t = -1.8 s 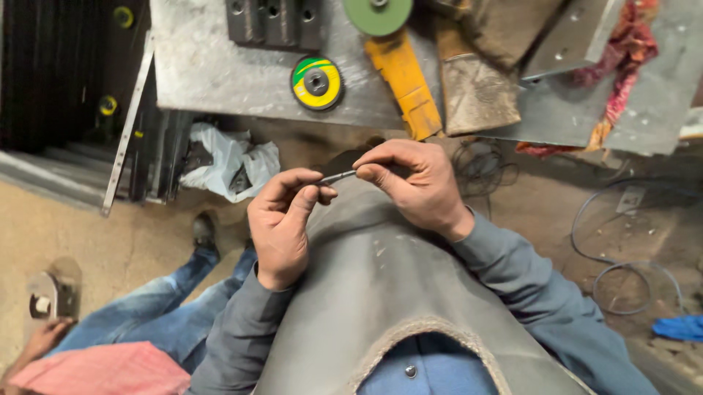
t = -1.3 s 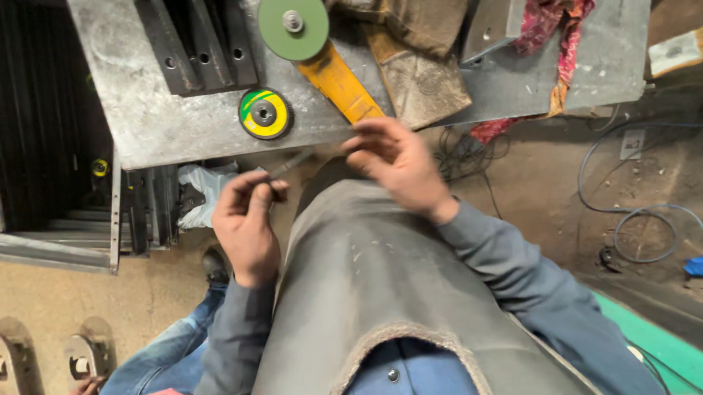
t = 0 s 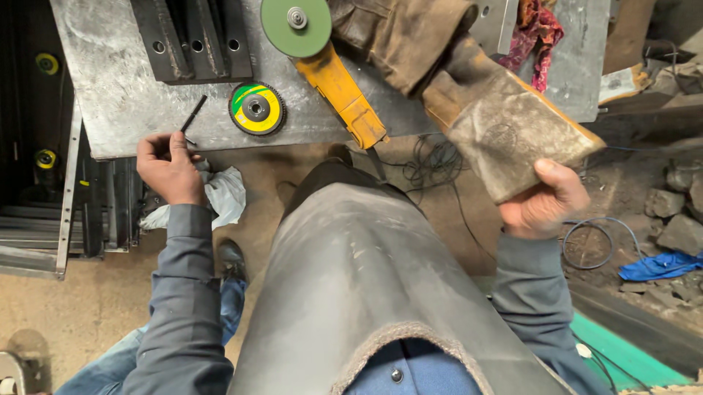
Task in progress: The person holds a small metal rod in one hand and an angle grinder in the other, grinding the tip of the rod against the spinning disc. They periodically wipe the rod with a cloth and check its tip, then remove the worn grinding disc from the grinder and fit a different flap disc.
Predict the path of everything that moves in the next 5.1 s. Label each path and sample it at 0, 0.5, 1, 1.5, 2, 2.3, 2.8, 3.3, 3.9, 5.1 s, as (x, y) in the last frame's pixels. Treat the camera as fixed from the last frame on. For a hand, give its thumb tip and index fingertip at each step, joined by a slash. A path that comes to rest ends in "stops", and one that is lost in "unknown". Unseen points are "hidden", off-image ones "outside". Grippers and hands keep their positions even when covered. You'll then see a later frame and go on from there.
leather glove with pale cuff: (489, 112) (672, 116) (694, 61) (597, 14) (567, 35) stops
red and orange rag: (536, 35) (536, 35) (536, 35) (536, 35) (620, 53) (516, 190) (159, 296) (205, 243) (211, 180) (195, 120)
yellow angle grinder with green disc: (326, 75) (326, 75) (326, 75) (326, 75) (326, 75) (326, 75) (326, 69) (370, 132) (540, 60) (524, 48)
left hand: (176, 122)/(172, 129) (170, 133)/(161, 145) (193, 163)/(204, 176) (231, 180)/(247, 201) (284, 178)/(293, 197) (405, 234)/(389, 172) (161, 306)/(157, 286) (209, 254)/(195, 243) (217, 187)/(196, 188) (213, 133)/(180, 118)
right hand: (548, 163)/(551, 114) (700, 193)/outside outside (608, 61)/(649, 52) (643, 37)/(644, 31) (520, 192)/(510, 173) (333, 132)/(357, 97) (379, 204)/(392, 164) (506, 104)/(524, 98) (486, 157)/(507, 151)

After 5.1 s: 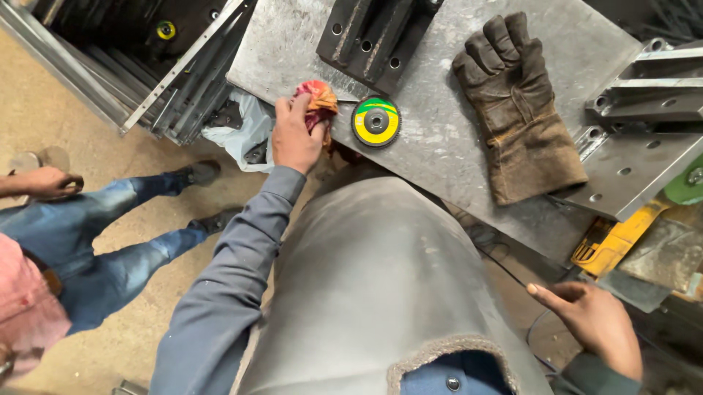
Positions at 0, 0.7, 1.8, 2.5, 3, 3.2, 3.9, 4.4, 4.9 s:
black L-shaped hex key: (345, 102) hidden (352, 143) (356, 141) (350, 141) (360, 140) hidden hidden hidden
red and orange rag: (317, 103) (324, 108) (330, 153) (343, 167) (341, 168) (346, 165) (374, 113) (377, 95) (383, 83)
yellow and green flap disc: (376, 122) (381, 139) (425, 114) stops
left hand: (323, 121)/(307, 94) (323, 127)/(323, 97) (337, 146)/(325, 139) (344, 151)/(350, 146) (339, 152)/(343, 147) (348, 152)/(351, 148) (368, 91)/(360, 79) (378, 78)/(376, 84) (388, 75)/(390, 84)
right hand: (533, 291)/(553, 295) (372, 168)/(368, 131) (365, 143)/(368, 138) (353, 196)/(355, 175) (422, 205)/(433, 192) (429, 161)/(425, 157) (414, 154)/(414, 146) (399, 108)/(395, 102) (393, 79)/(383, 103)

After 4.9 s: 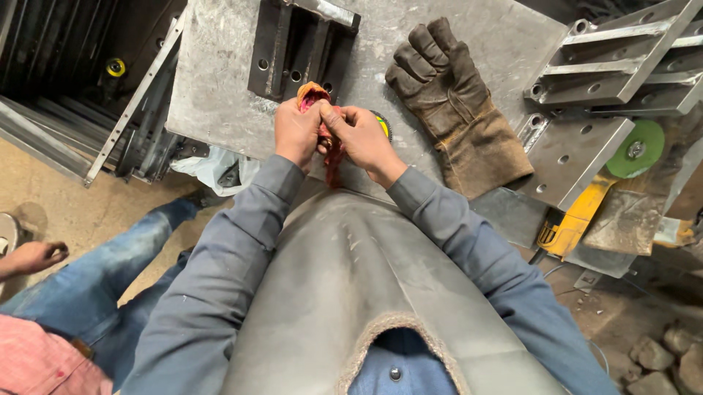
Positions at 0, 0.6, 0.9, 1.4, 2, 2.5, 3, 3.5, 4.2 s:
red and orange rag: (319, 112) (325, 115) (317, 132) (302, 152) (273, 201) (236, 234) (168, 295) (144, 307) (167, 300)
left hand: (324, 101)/(328, 109) (321, 101)/(331, 108) (312, 114)/(322, 111) (299, 146)/(302, 135) (265, 204)/(264, 180) (229, 237)/(229, 220) (165, 305)/(160, 279) (126, 326)/(114, 296) (143, 329)/(137, 303)
right hand: (326, 108)/(323, 130) (322, 123)/(338, 120) (316, 135)/(333, 123) (325, 145)/(328, 135) (311, 201)/(305, 192) (305, 211)/(301, 204) (291, 218)/(289, 211) (300, 200)/(299, 192) (343, 125)/(343, 120)

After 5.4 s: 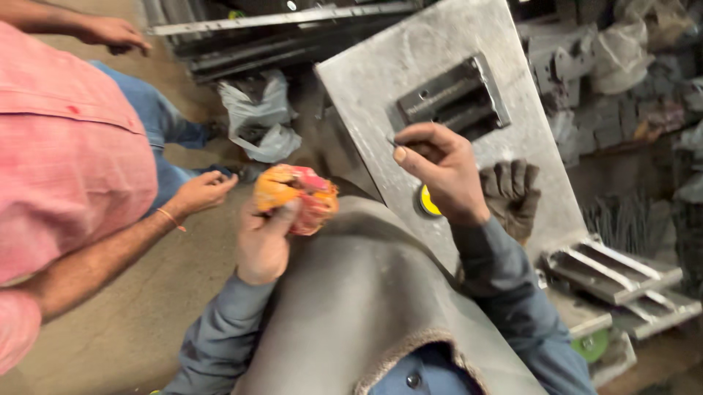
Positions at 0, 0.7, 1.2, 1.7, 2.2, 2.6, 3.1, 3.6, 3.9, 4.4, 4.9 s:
short dark metal rod: (393, 143) (371, 150) (370, 148) (336, 141) (273, 136) (256, 144) (259, 140) (366, 96) stops
red and orange rag: (297, 196) (310, 193) (317, 205) (269, 206) (236, 232) (229, 252) (219, 254) (260, 222) (291, 184) (322, 173) (318, 151)
left hand: (294, 200)/(292, 175) (301, 210)/(326, 167) (306, 223)/(330, 187) (259, 206)/(263, 188) (226, 233)/(234, 216) (224, 258)/(224, 240) (212, 259)/(210, 238) (256, 222)/(261, 210) (291, 182)/(296, 171) (324, 171)/(330, 161) (321, 139)/(330, 136)
right hand: (398, 154)/(398, 139) (371, 167)/(376, 131) (368, 162)/(374, 125) (335, 155)/(338, 128) (259, 146)/(263, 137) (241, 153)/(244, 148) (247, 149)/(250, 144) (355, 97)/(357, 89) (348, 129)/(352, 118) (334, 165)/(327, 155) (336, 132)/(328, 126)

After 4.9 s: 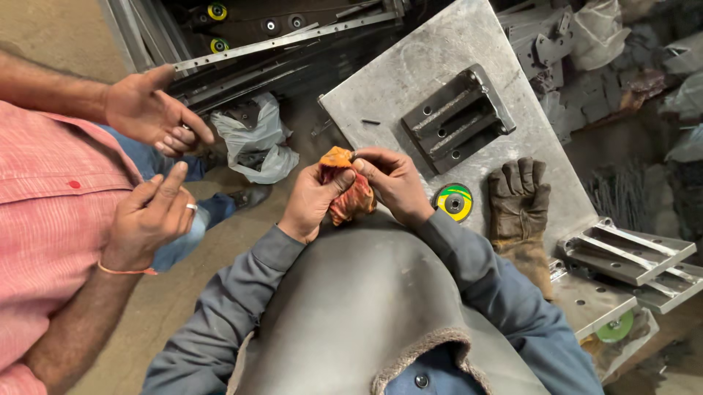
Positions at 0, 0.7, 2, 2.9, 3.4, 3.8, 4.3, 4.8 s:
black L-shaped hex key: hidden (369, 121) (382, 95) stops
red and orange rag: (346, 184) (352, 160) (270, 210) (236, 224) (220, 224) (253, 240) (300, 275) (341, 303)
left hand: (348, 174)/(355, 168) (352, 152)/(361, 142) (270, 229)/(257, 133) (257, 248)/(207, 162) (256, 246)/(172, 172) (277, 252)/(219, 191) (310, 282)/(276, 228) (337, 324)/(320, 286)
right hand: (361, 164)/(352, 159) (378, 128)/(373, 126) (293, 160)/(260, 126) (272, 203)/(204, 167) (269, 211)/(196, 176) (293, 222)/(230, 189) (331, 264)/(286, 236) (356, 312)/(335, 260)

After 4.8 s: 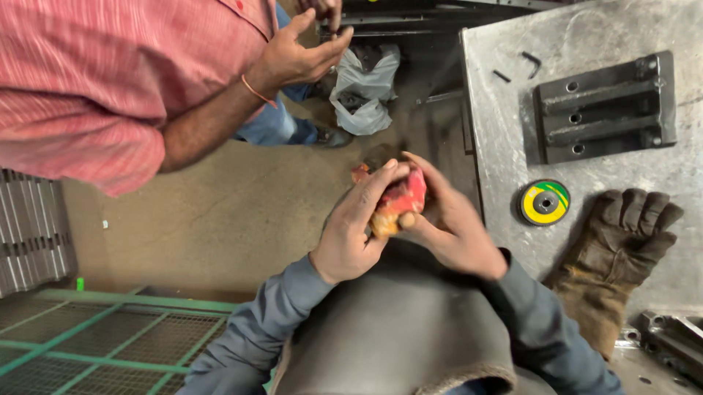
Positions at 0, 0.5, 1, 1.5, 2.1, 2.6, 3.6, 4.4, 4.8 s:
red and orange rag: (398, 200) (487, 218) (362, 236) (328, 249) (364, 326) outside outside (330, 250) (330, 250)
left hand: (381, 224)/(391, 162) (396, 205)/(404, 171) (357, 219)/(369, 218) (341, 216)/(354, 220) (345, 309)/(371, 304) (359, 354)/(373, 349) (297, 280)/(295, 278) (345, 207)/(349, 206) (398, 244)/(398, 249)
right hand: (407, 217)/(411, 159) (479, 211)/(482, 194) (346, 237)/(370, 217) (344, 257)/(354, 248) (350, 354)/(377, 371) outside outside (424, 345)/(446, 345) (541, 388)/outside

